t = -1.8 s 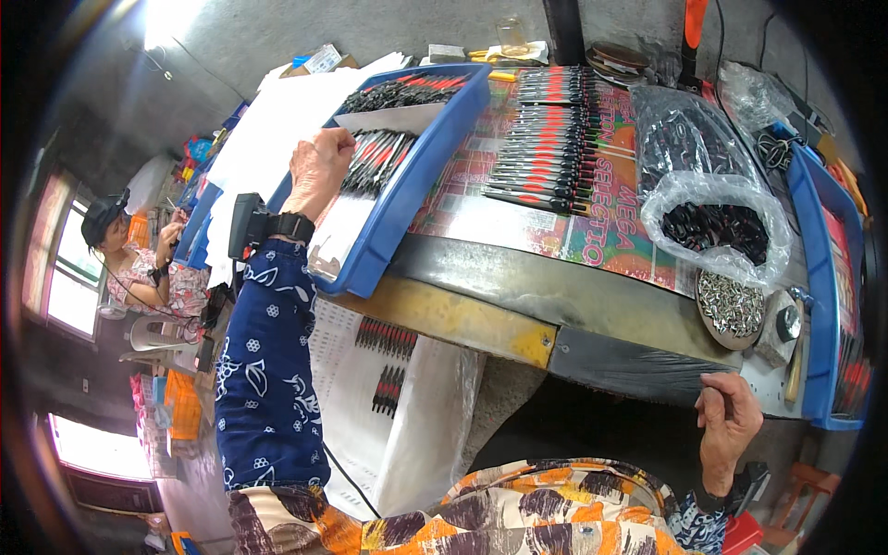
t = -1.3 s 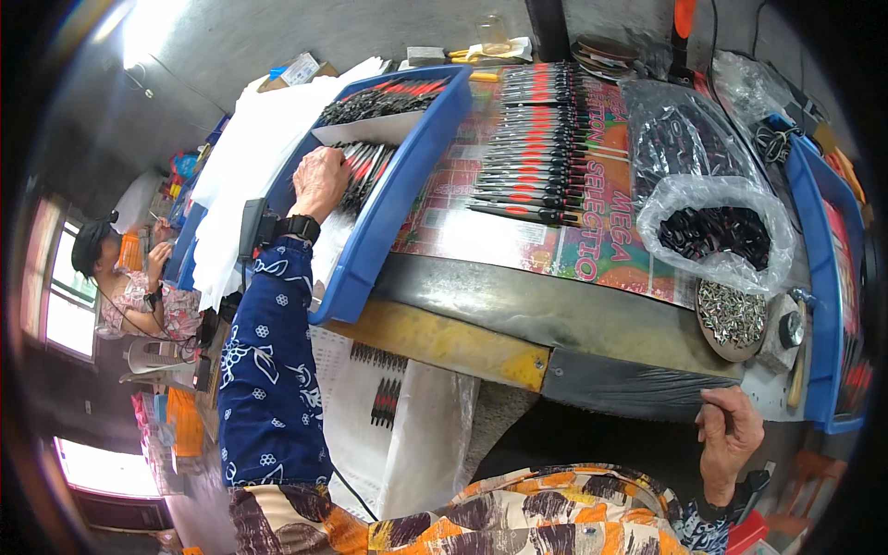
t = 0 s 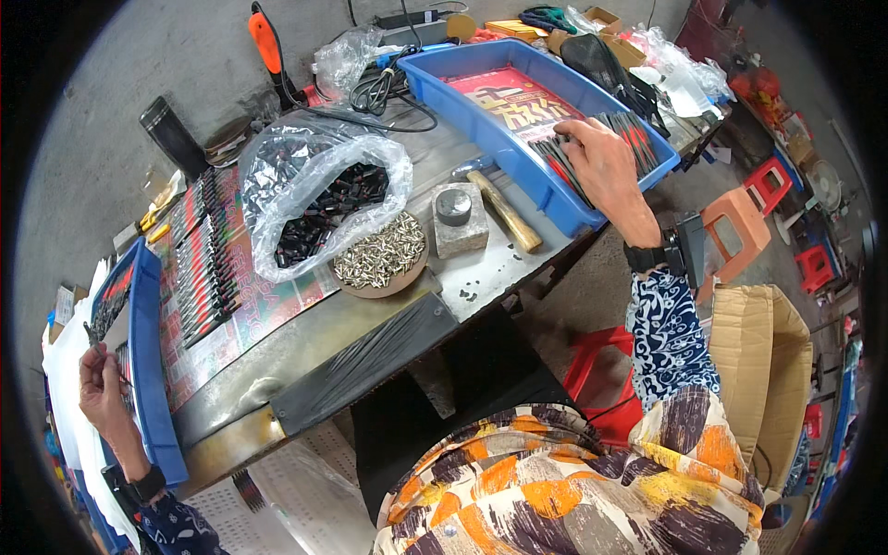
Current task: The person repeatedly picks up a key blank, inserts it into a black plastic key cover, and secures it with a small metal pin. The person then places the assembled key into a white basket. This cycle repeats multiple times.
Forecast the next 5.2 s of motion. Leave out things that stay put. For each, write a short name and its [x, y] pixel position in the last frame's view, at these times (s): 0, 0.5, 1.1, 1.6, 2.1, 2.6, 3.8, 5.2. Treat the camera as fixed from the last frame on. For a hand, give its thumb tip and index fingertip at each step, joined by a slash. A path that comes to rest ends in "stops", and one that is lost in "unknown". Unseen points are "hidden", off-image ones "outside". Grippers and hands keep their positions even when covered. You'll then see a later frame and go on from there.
red and black metal blank: [100, 350] [152, 376] [244, 391] [322, 404] [353, 406] [366, 407] [367, 395] [256, 290]
red and black metal blank: hidden hidden [590, 151] [406, 367] [374, 397] [379, 401] [374, 391] [263, 284]
left hand: [109, 358]/[106, 347] [150, 371]/[150, 365] [247, 390]/[244, 377] [324, 400]/[316, 381] [347, 401]/[345, 381] [358, 399]/[358, 380] [355, 382]/[359, 371] [240, 264]/[245, 253]
right hand: [567, 140]/[561, 126] [565, 145]/[563, 125] [577, 140]/[582, 131] [395, 374]/[378, 349] [376, 417]/[342, 359] [379, 420]/[343, 364] [374, 407]/[340, 351] [253, 313]/[233, 240]

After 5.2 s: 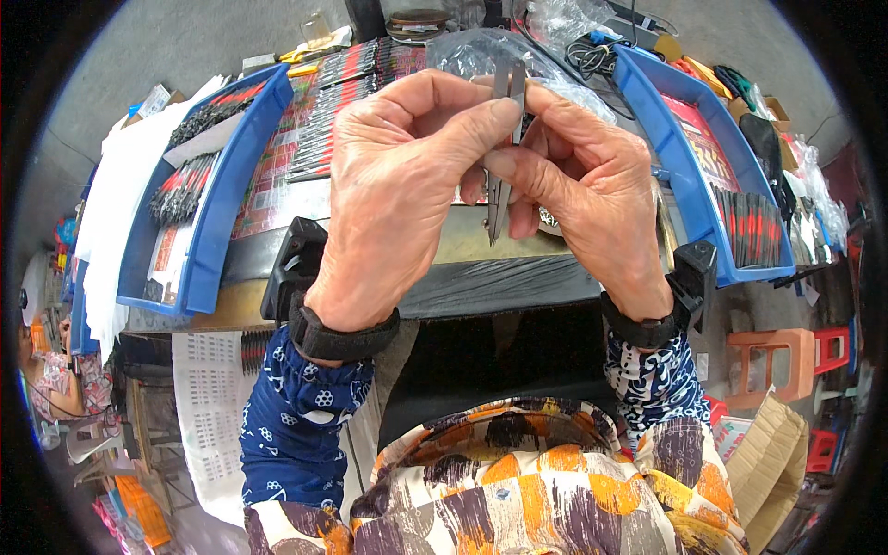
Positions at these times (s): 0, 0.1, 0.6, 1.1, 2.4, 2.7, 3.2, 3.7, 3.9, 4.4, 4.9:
red and black metal blank: [497, 147] [494, 153] [479, 138] [469, 120] [460, 101] [483, 210] [499, 257] [473, 260] [460, 262] [432, 261] [437, 271]
red and black metal blank: [511, 147] [508, 153] [493, 137] [482, 119] [474, 100] [491, 211] [501, 259] [474, 261] [462, 264] [434, 262] [438, 273]
left hand: [509, 111]/[507, 108] [508, 116]/[507, 112] [494, 94]/[494, 92] [479, 76]/[480, 75] [474, 58]/[472, 56] [495, 176]/[492, 174] [517, 267]/[510, 243] [495, 262]/[489, 243] [479, 262]/[476, 245] [454, 262]/[448, 242] [458, 271]/[452, 252]

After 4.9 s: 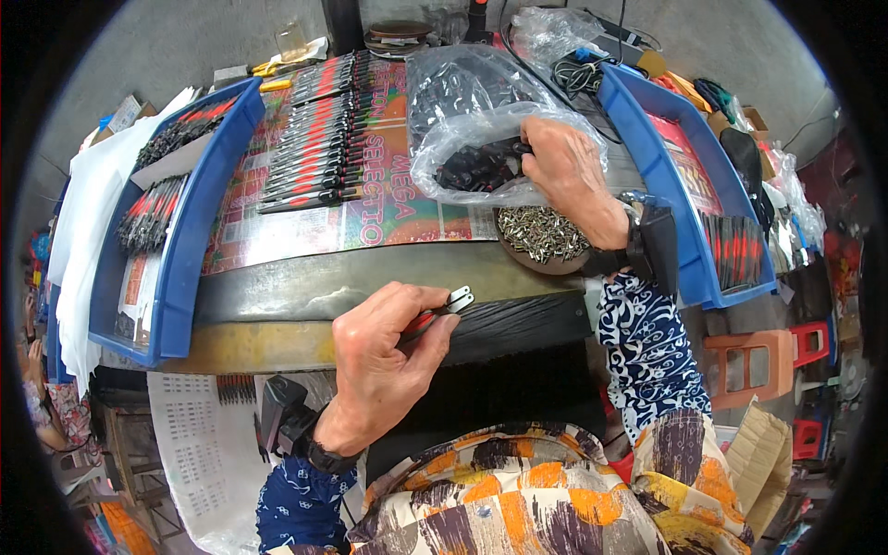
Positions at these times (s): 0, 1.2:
red and black metal blank: [426, 319] [481, 370]
red and black metal blank: [427, 321] [482, 372]
black plastic cover: [522, 148] [536, 344]
left hand: [448, 318]/[441, 299] [492, 371]/[496, 353]
right hand: [536, 151]/[534, 141] [557, 331]/[538, 321]

